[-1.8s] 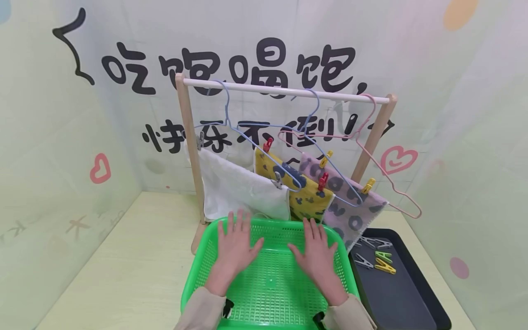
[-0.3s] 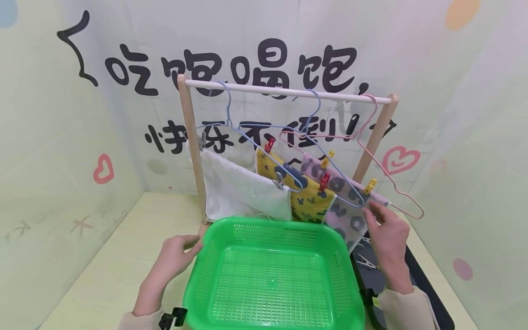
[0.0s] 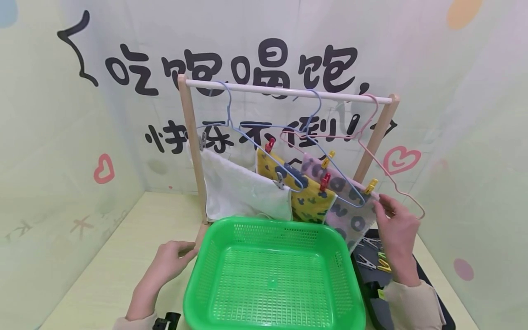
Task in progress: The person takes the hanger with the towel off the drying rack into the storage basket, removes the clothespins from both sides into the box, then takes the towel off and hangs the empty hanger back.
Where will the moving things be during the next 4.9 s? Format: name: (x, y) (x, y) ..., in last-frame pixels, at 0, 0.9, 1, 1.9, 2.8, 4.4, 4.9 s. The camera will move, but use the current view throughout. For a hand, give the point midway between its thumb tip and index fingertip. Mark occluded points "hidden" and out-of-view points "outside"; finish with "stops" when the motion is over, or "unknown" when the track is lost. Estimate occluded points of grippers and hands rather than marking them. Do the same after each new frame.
pink wire hanger: (359, 140) (358, 139) (358, 139) (360, 137) (396, 137) hidden hidden
pink towel with gray letters: (350, 211) (350, 210) (350, 210) (351, 210) (369, 214) hidden hidden
yellow clothespin: (371, 187) (371, 186) (371, 186) (371, 187) (406, 193) hidden hidden
yellow clothespin: (328, 159) (328, 159) (328, 159) (328, 158) (354, 161) hidden hidden
left hand: (190, 247) (193, 261) stops
right hand: (369, 197) (387, 181) (387, 181) (387, 182) (428, 189) unknown

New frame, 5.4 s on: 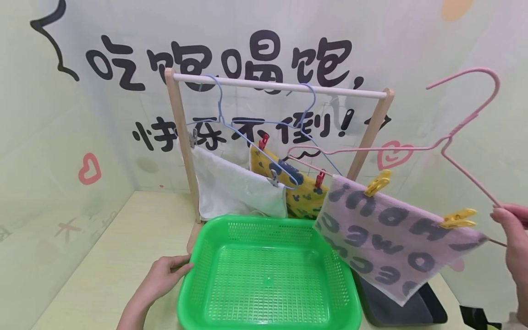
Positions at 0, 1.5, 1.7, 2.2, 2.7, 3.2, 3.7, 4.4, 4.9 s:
pink wire hanger: (446, 142) (307, 155) (300, 161) (286, 188) (279, 201) (270, 212) (266, 216) stops
pink towel with gray letters: (389, 237) (287, 239) (283, 247) (276, 270) (273, 283) (270, 294) (267, 297) stops
yellow clothespin: (458, 220) (336, 212) (330, 221) (318, 240) (311, 250) (307, 260) (305, 266) stops
yellow clothespin: (379, 183) (268, 200) (263, 211) (255, 233) (252, 244) (248, 258) (246, 265) stops
left hand: (187, 261) (186, 261) (186, 261) (186, 257) (182, 252) (177, 256) stops
right hand: (491, 206) (351, 196) (343, 205) (329, 224) (321, 234) (314, 242) (309, 249) (296, 254) (294, 258)

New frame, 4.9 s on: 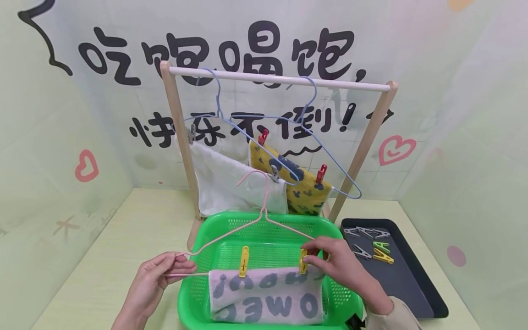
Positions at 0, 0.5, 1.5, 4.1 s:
yellow clothespin: (303, 261) (308, 251) (372, 246) (368, 275)
right hand: (294, 256) (305, 244) (364, 240) (358, 263)

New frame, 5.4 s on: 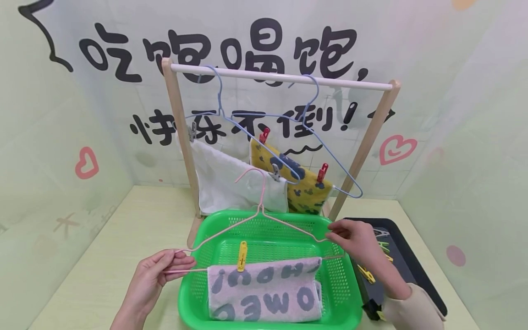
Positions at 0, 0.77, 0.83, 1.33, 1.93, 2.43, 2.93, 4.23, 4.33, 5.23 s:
yellow clothespin: hidden (241, 255) (241, 255) (241, 255) (242, 255) (244, 250) (271, 240) (367, 252) (371, 256) (383, 276)
right hand: (319, 233) (262, 242) (258, 243) (238, 247) (234, 249) (236, 244) (265, 237) (361, 249) (364, 252) (371, 266)

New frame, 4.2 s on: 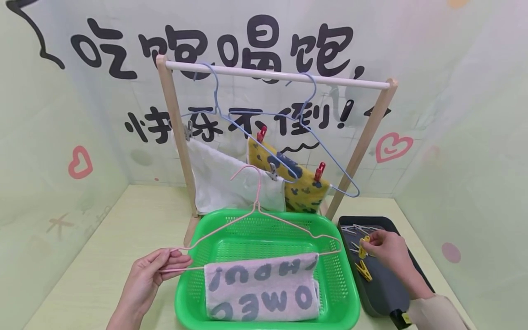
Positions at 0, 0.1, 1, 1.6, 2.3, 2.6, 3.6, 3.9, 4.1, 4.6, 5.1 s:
pink wire hanger: (257, 205) (256, 205) (257, 204) (256, 203) (255, 203) (255, 201) (253, 198) (253, 196) (248, 194) (237, 187) (238, 188)
pink towel with gray letters: (262, 289) (261, 289) (262, 287) (262, 287) (262, 287) (262, 285) (262, 280) (262, 279) (260, 277) (268, 259) (270, 264)
yellow clothespin: (364, 247) (368, 251) (380, 270) stops
right hand: (357, 245) (361, 248) (368, 262) (364, 262) (364, 263) (365, 254) (301, 251) (302, 256) (302, 260) (305, 286) (309, 295)

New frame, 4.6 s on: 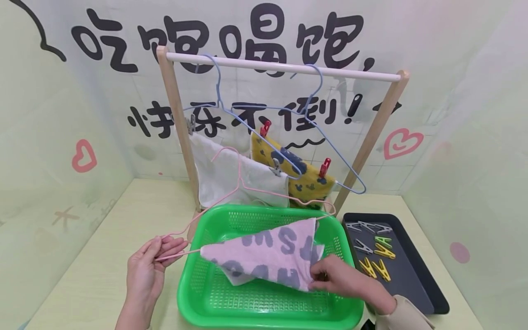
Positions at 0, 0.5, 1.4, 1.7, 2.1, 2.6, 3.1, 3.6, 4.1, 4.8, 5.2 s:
pink wire hanger: (240, 184) (241, 185) (234, 182) (232, 180) (231, 179) (229, 178) (234, 182) (234, 187) (236, 197) (262, 209) (277, 216)
pink towel with gray letters: (271, 258) (272, 262) (272, 258) (272, 261) (273, 260) (270, 280) stops
right hand: (308, 286) (312, 294) (301, 257) (311, 280) (315, 290) (306, 260) (326, 213) (323, 215) (320, 226) (320, 251) (344, 258)

